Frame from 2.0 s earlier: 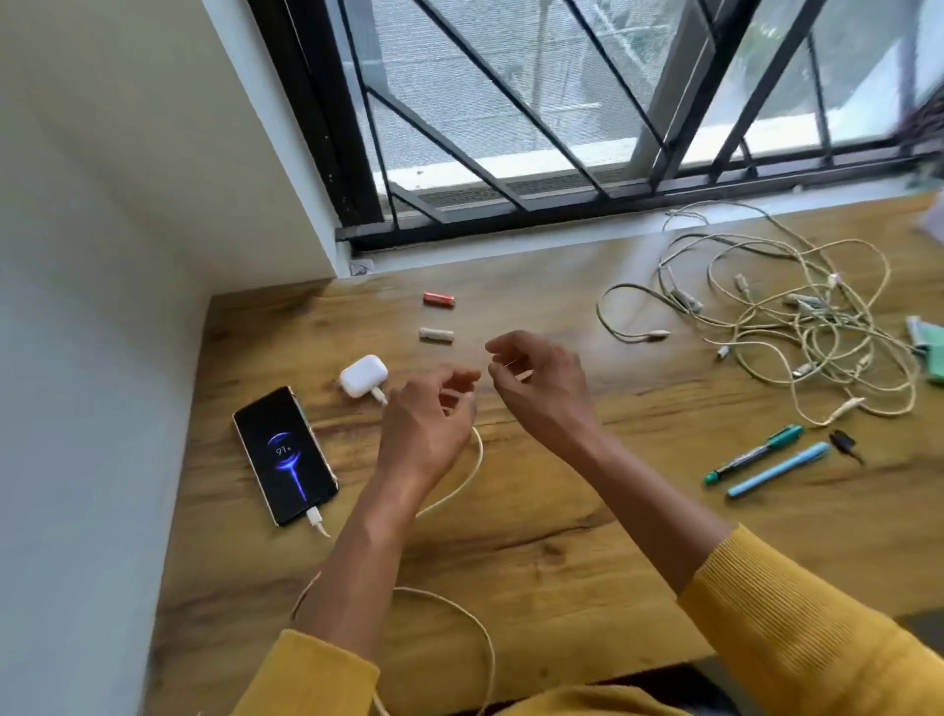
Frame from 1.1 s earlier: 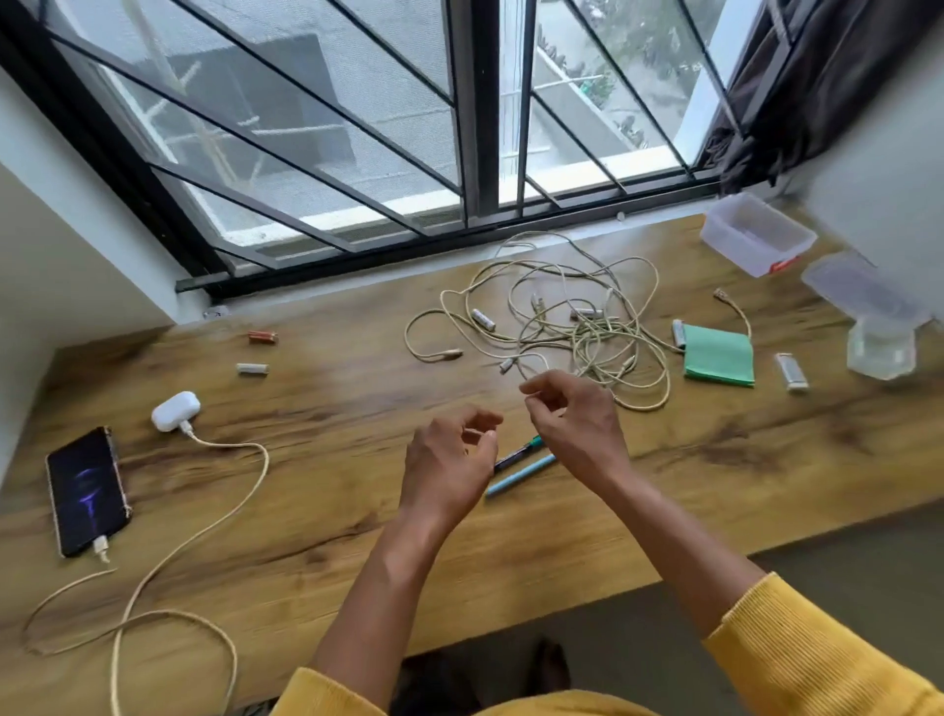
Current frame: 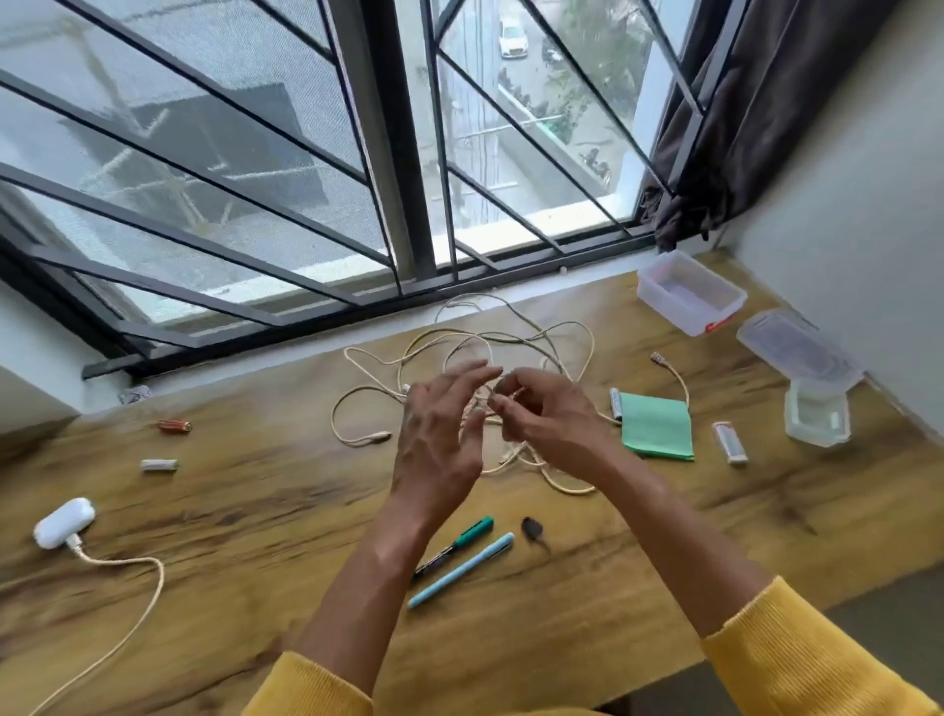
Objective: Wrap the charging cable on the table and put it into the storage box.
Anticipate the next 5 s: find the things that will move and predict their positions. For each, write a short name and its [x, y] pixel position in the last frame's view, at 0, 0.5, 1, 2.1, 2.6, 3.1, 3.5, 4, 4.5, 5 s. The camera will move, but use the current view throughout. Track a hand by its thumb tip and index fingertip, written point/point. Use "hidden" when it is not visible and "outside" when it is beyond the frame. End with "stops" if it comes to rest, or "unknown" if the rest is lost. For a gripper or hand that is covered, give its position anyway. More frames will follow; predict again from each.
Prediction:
cream charging cable: [484, 399] [488, 342] [487, 324] [447, 304] [456, 256] [489, 281] [426, 245] [426, 222] [456, 240] [494, 209]
left hand: [476, 412]/[492, 369] [468, 327]/[474, 331] [485, 356]/[483, 350] [412, 293]/[433, 283] [437, 310]/[445, 278] [492, 313]/[492, 301] [407, 251]/[433, 209] [408, 250]/[418, 217] [462, 292]/[469, 285] [497, 324]/[504, 342]
right hand: [490, 399]/[495, 408] [522, 334]/[521, 360] [507, 277]/[471, 257] [466, 305]/[479, 343] [483, 171]/[461, 192] [482, 200]/[461, 222] [449, 228]/[450, 282] [466, 215]/[483, 258] [461, 172]/[454, 219] [488, 195]/[478, 223]

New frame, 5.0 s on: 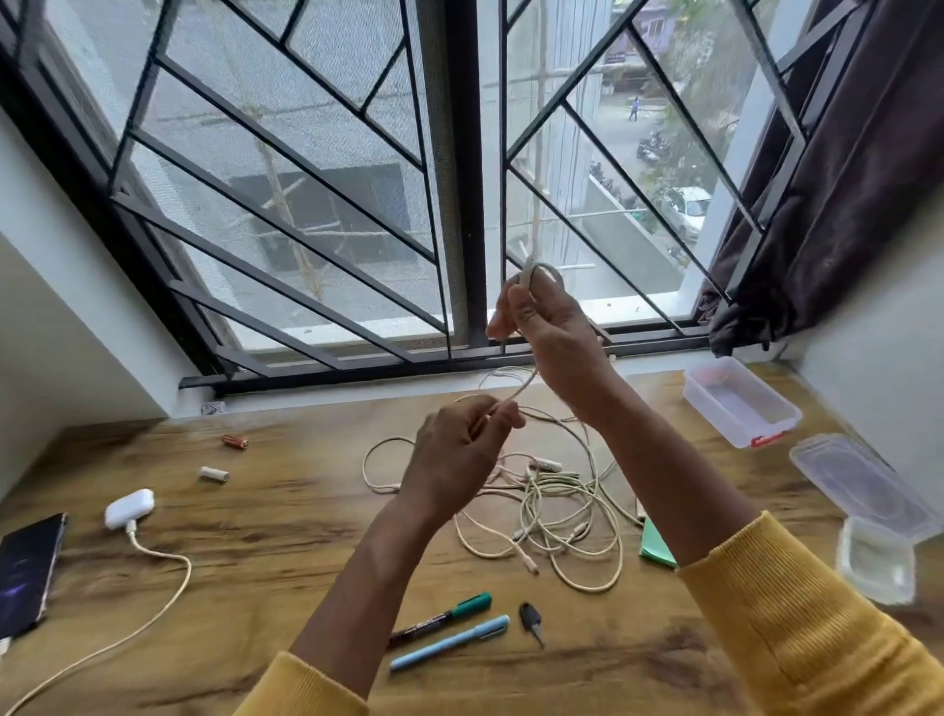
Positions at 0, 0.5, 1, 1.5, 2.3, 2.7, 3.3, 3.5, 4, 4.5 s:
cream charging cable: [528, 303] [472, 387] [449, 398] [448, 397] [496, 367] [503, 361] [469, 403] [463, 398] [457, 408] [489, 376]
left hand: [513, 404]/[519, 422] [450, 374]/[468, 375] [415, 368]/[429, 361] [406, 369]/[421, 348] [482, 419]/[493, 403] [485, 425]/[492, 416] [446, 398]/[451, 391] [445, 395]/[451, 388] [451, 387]/[456, 378] [470, 398]/[474, 386]
right hand: [519, 292]/[508, 314] [471, 365]/[485, 423] [459, 409]/[487, 449] [461, 396]/[444, 444] [491, 344]/[474, 318] [488, 370]/[477, 339] [465, 377]/[440, 438] [458, 403]/[435, 426] [473, 367]/[433, 390] [478, 355]/[457, 338]

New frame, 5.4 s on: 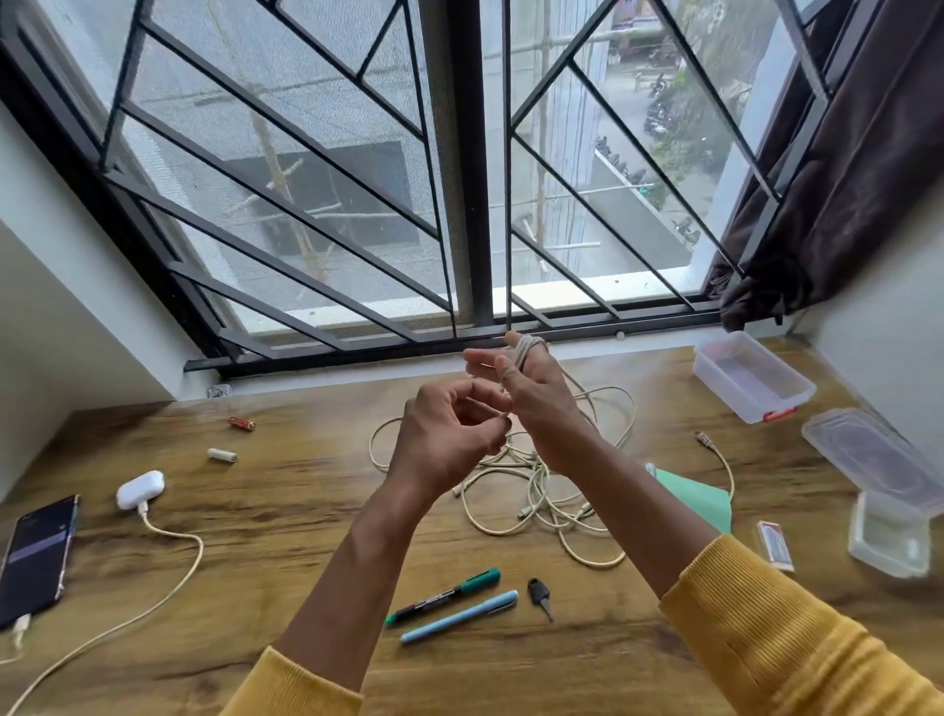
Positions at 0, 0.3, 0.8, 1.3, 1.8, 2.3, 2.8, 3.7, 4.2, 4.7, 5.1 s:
cream charging cable: [521, 354] [510, 378] [495, 384] [486, 405] [470, 421] [455, 419] [458, 410] [446, 406] [441, 412] stops
left hand: [505, 425]/[505, 409] [487, 404]/[491, 390] [509, 417]/[486, 352] [479, 363]/[489, 356] [458, 356]/[462, 404] [453, 360]/[460, 422] [454, 334]/[483, 386] [423, 353]/[440, 423] [430, 356]/[449, 415] [400, 364]/[442, 406] [406, 367]/[455, 401]
right hand: [497, 358]/[492, 347] [496, 352]/[479, 371] [520, 333]/[453, 386] [502, 328]/[447, 414] [468, 357]/[432, 448] [446, 457]/[416, 448] [441, 407]/[424, 429] [437, 402]/[435, 401] [443, 390]/[450, 388] [444, 421]/[447, 391] [460, 386]/[453, 382]

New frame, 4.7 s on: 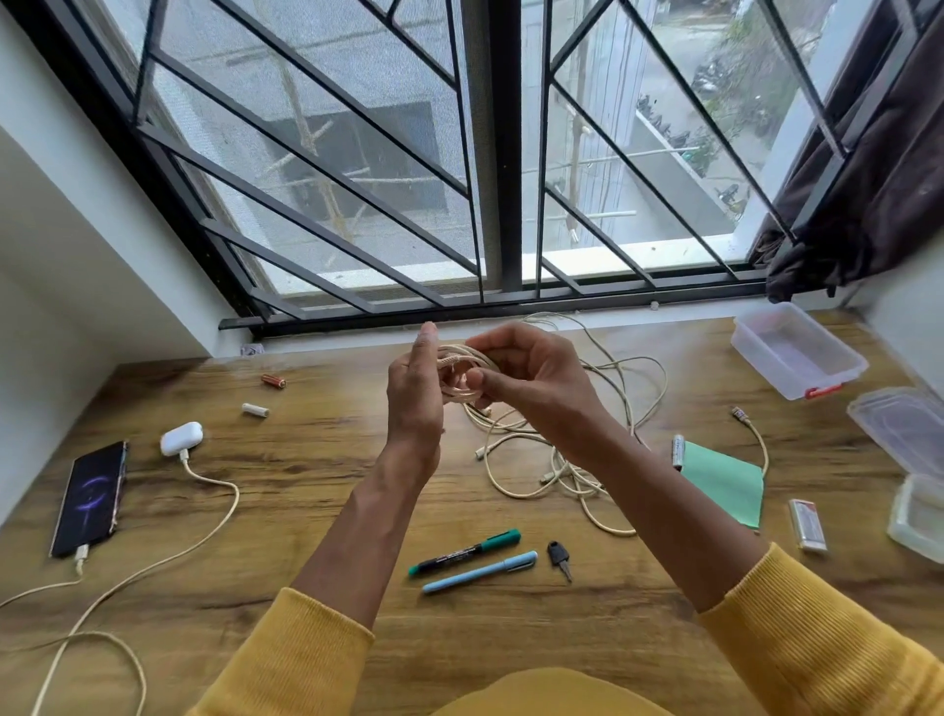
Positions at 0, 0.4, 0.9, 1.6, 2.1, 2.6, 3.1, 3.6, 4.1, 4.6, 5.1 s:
cream charging cable: [460, 371] [463, 367] [445, 345] [450, 344] [457, 360] [452, 362] [449, 345] [484, 339] [469, 335] [476, 348] [475, 347]
left hand: [427, 323]/[468, 366] [433, 326]/[482, 361] [405, 313]/[423, 352] [405, 312]/[435, 339] [420, 327]/[444, 353] [402, 321]/[440, 369] [408, 299]/[437, 355] [491, 315]/[486, 300] [457, 311]/[465, 296] [434, 301]/[433, 293] [442, 307]/[440, 295]
right hand: [470, 380]/[474, 351] [488, 345]/[480, 342] [478, 358]/[475, 356] [492, 361]/[475, 351] [471, 357]/[468, 331] [446, 363]/[447, 351] [477, 324]/[480, 316] [500, 307]/[499, 297] [498, 298]/[508, 291] [500, 323]/[484, 330] [474, 330]/[487, 328]

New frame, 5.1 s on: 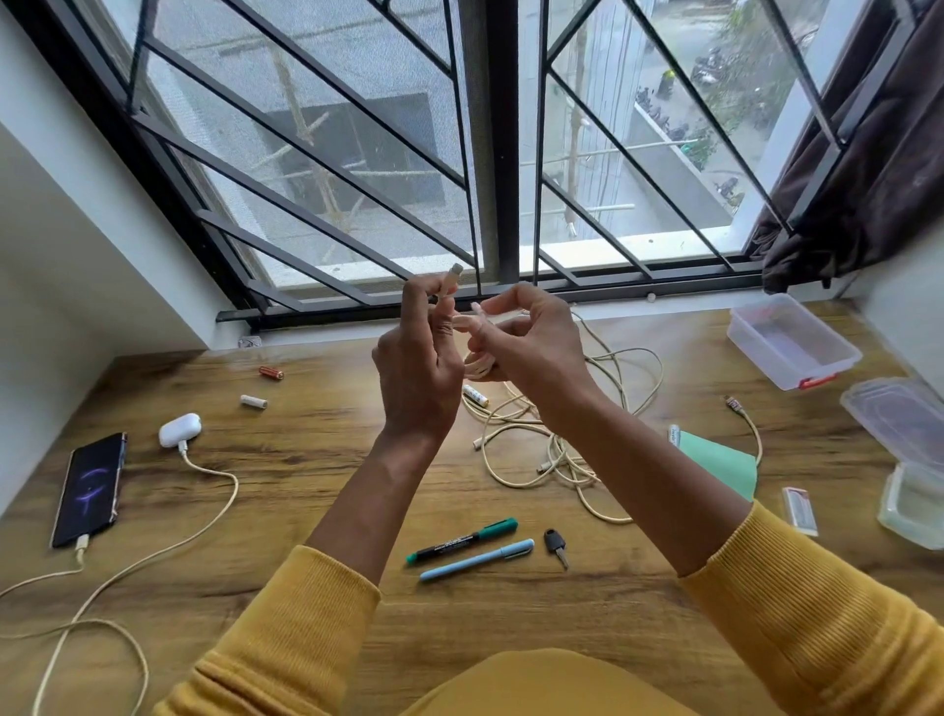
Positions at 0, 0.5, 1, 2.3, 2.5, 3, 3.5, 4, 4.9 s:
cream charging cable: [472, 337] [464, 341] [482, 337] [485, 343] [483, 344] [486, 345] [483, 350] [487, 359] [527, 377]
left hand: [439, 297]/[436, 285] [433, 298]/[420, 303] [480, 319]/[465, 301] [459, 330]/[443, 320] [457, 332]/[445, 327] [467, 330]/[471, 312] [466, 318]/[464, 314] [484, 338]/[464, 320] [515, 349]/[519, 343]
right hand: [471, 320]/[484, 318] [475, 323]/[481, 303] [498, 313]/[505, 285] [501, 319]/[497, 305] [501, 318]/[495, 307] [504, 327]/[495, 316] [489, 324]/[483, 316] [494, 344]/[492, 328] [535, 337]/[537, 341]

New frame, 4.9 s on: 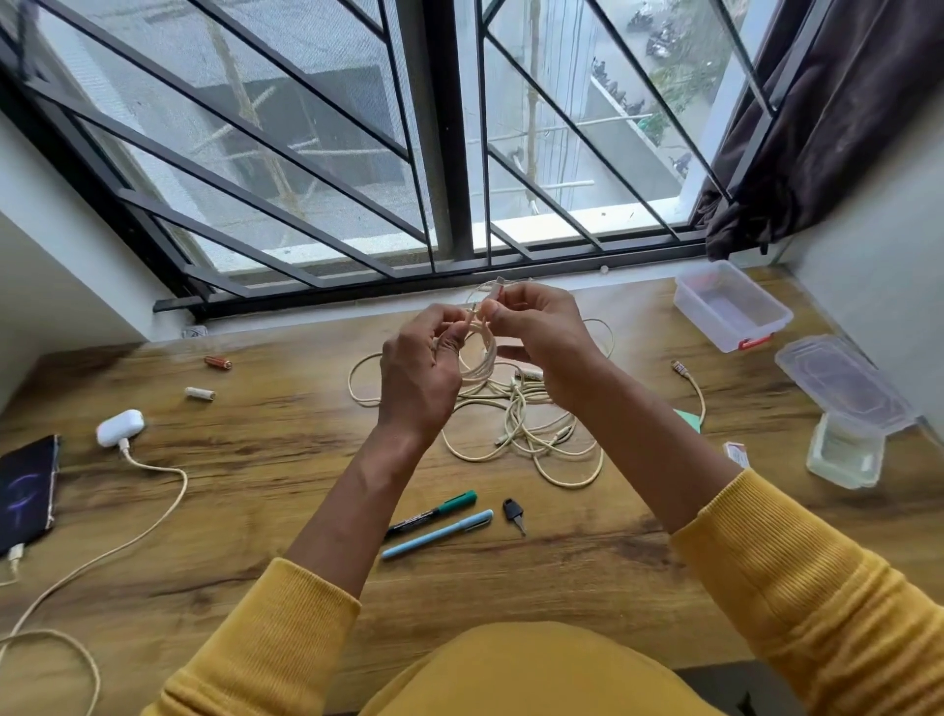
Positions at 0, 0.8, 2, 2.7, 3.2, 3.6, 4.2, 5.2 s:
cream charging cable: [475, 350] [478, 351] [460, 341] [458, 339] [459, 338] [462, 339] [459, 339] [472, 334]
left hand: [462, 322]/[466, 316] [469, 338]/[474, 333] [450, 320]/[455, 316] [448, 311]/[445, 313] [441, 319]/[444, 321] [476, 327]/[479, 310] [461, 315]/[455, 326] [469, 321]/[467, 294]
right hand: [481, 309]/[484, 314] [490, 309]/[506, 302] [479, 321]/[465, 312] [470, 332]/[475, 314] [474, 327]/[473, 301] [486, 343]/[477, 322] [472, 336]/[460, 329] [475, 326]/[469, 318]

